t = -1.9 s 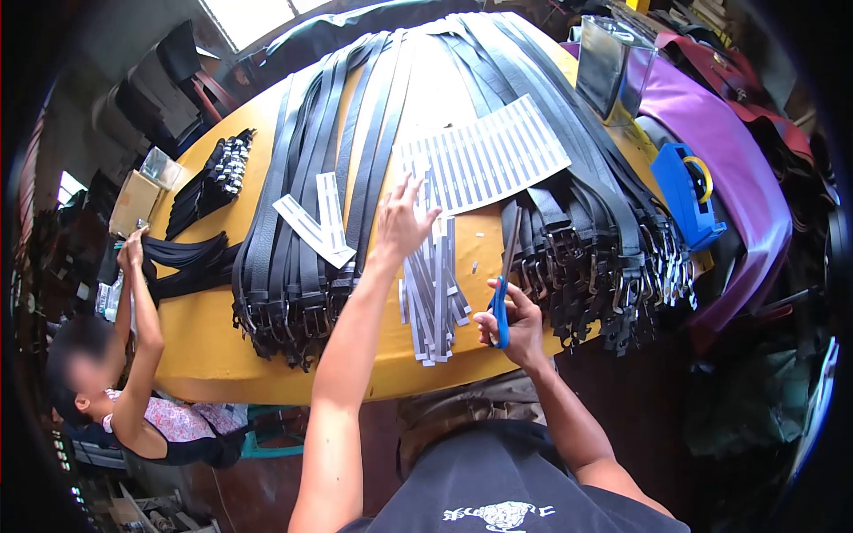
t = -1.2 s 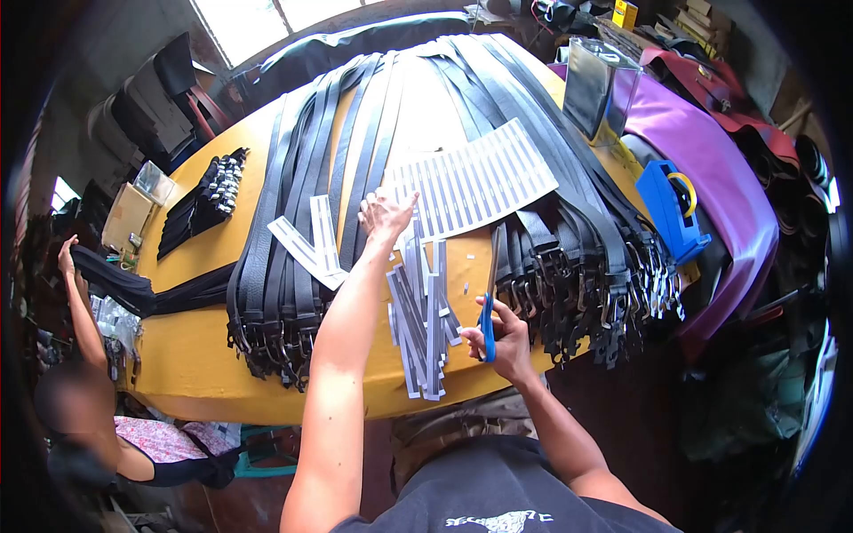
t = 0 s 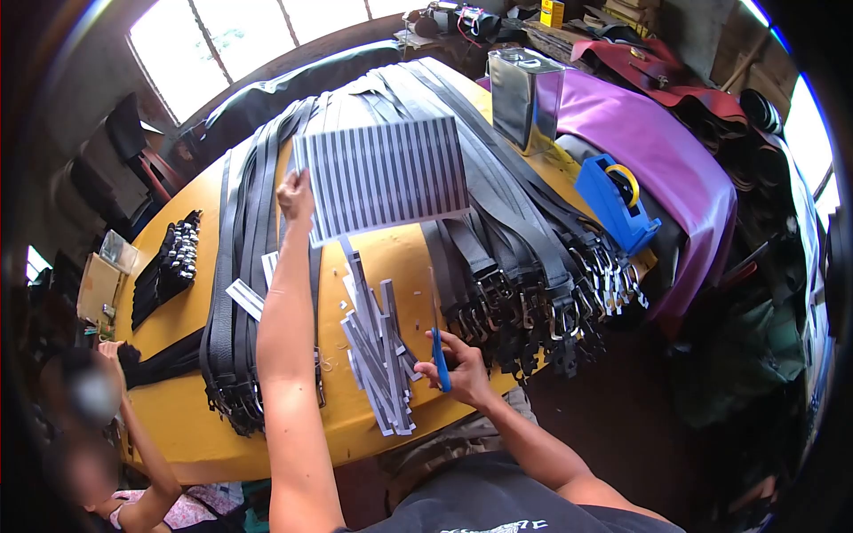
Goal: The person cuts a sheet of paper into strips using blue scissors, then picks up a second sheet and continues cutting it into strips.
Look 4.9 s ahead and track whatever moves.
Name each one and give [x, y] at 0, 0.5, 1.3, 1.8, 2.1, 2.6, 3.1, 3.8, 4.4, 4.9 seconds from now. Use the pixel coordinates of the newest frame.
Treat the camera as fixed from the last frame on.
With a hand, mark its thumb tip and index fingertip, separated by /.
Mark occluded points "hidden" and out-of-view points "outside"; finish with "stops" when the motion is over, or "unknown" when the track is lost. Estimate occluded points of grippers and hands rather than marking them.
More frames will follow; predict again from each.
blue-handled scissors: [436, 330] [435, 310] [398, 322] [366, 352] [382, 380] [390, 427] [390, 428] [389, 427] [388, 427] [396, 433]
black-and-white striped paper sheet: [384, 176] [260, 260] [249, 355] [269, 413] [279, 398] [273, 394] [277, 394] [272, 394] [272, 394] [262, 404]
left hand: [303, 171]/[305, 174] [159, 301]/[166, 293] [170, 392]/[173, 384] [349, 423]/[343, 391] [340, 400]/[330, 393] [348, 410]/[337, 400] [348, 411]/[340, 402] [348, 412]/[335, 399] [348, 412]/[333, 398] [353, 417]/[357, 409]
right hand: [418, 368]/[428, 333] [401, 352]/[422, 304] [373, 362]/[382, 326] [349, 395]/[354, 362] [373, 428]/[373, 392] [391, 477]/[384, 437] [390, 477]/[382, 435] unknown

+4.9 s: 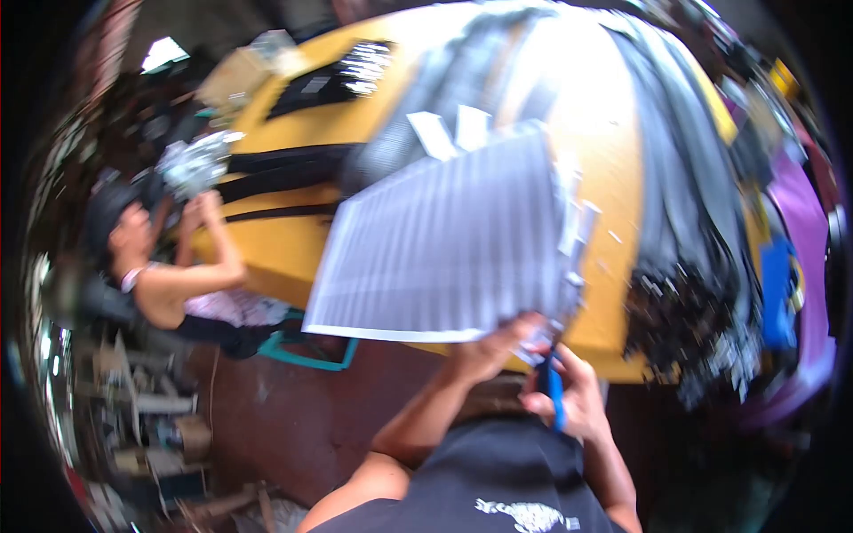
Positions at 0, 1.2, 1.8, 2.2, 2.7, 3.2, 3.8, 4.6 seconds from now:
blue-handled scissors: [553, 360] [555, 352] [553, 346] [554, 343] [552, 341] [551, 338] [540, 365] [545, 370]
black-and-white striped paper sheet: [440, 247] [473, 231] [476, 231] [465, 228] [473, 228] [473, 222] [442, 280] [439, 282]
left hand: [531, 318]/[533, 311] [536, 307]/[528, 282] [535, 306]/[526, 285] [535, 307]/[527, 290] [536, 308]/[526, 286] [494, 293]/[476, 269] [502, 317]/[498, 310] [512, 341]/[495, 323]
right hand: [521, 404]/[532, 350] [526, 399]/[536, 349] [524, 395]/[535, 346] [523, 390]/[534, 347] [526, 389]/[534, 350] [527, 385]/[533, 349] [521, 396]/[526, 380] [522, 393]/[530, 364]

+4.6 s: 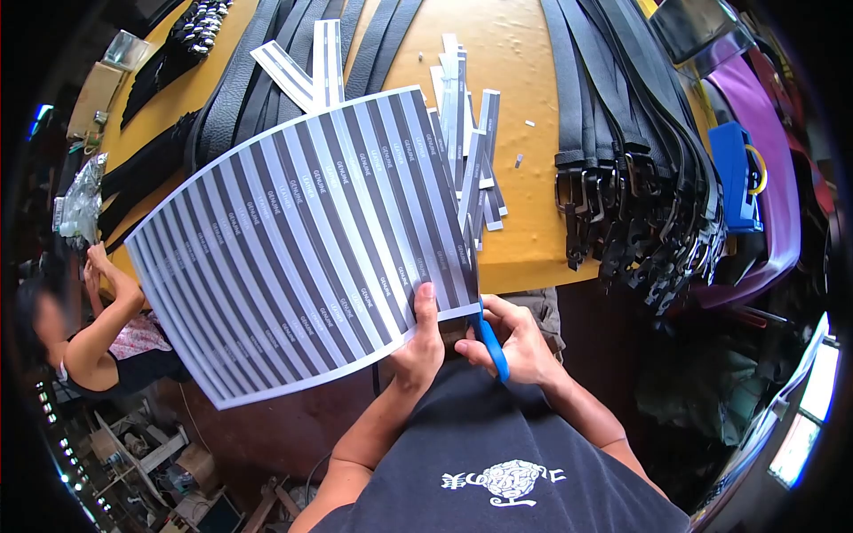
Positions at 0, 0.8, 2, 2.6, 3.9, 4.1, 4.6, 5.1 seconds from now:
blue-handled scissors: [480, 313] [483, 309] [489, 309] [493, 305] [501, 295] stops
black-and-white striped paper sheet: [313, 247] [313, 242] [311, 248] [334, 245] [333, 269] [331, 268] [346, 263] [333, 268]
left hand: [427, 290]/[400, 272] [432, 298]/[404, 276] [437, 306]/[414, 288] [442, 316]/[417, 292] [453, 334]/[421, 302] stops
right hand: [459, 350]/[459, 309] [462, 346]/[461, 309] [465, 347]/[462, 309] [472, 341]/[468, 301] [475, 330]/[474, 286] stops

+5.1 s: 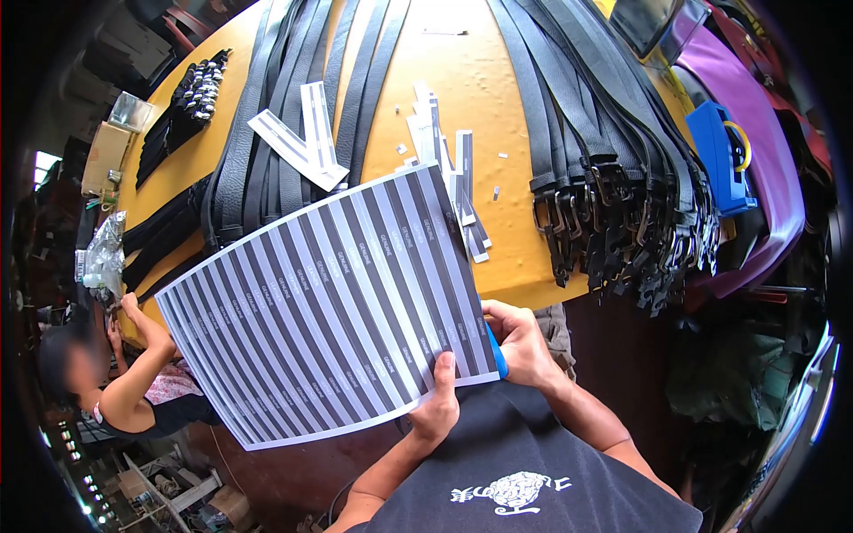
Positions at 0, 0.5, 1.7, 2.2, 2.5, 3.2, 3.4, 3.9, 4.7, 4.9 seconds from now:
blue-handled scissors: [485, 316] [485, 308] [488, 298] [488, 296] [487, 296] [485, 333] [472, 347] [457, 335] [452, 331] [454, 327]
black-and-white striped paper sheet: [337, 310] [345, 313] [350, 324] [349, 322] [352, 321] [300, 253] [300, 243] [299, 244] [295, 245] [289, 244]
left hand: [447, 360]/[414, 334] [450, 367]/[420, 340] [457, 372]/[438, 352] [457, 371]/[438, 352] [455, 372]/[436, 352] [401, 301]/[349, 281] [402, 287]/[357, 270] [411, 286]/[373, 268] stops
right hand: [459, 354]/[459, 314] [462, 343]/[458, 303] [462, 335]/[462, 291] [460, 334]/[460, 290] [461, 333]/[460, 291] [473, 388]/[468, 338] [461, 405]/[455, 350] [442, 399]/[441, 337] [436, 395]/[436, 335] [439, 392]/[439, 334]

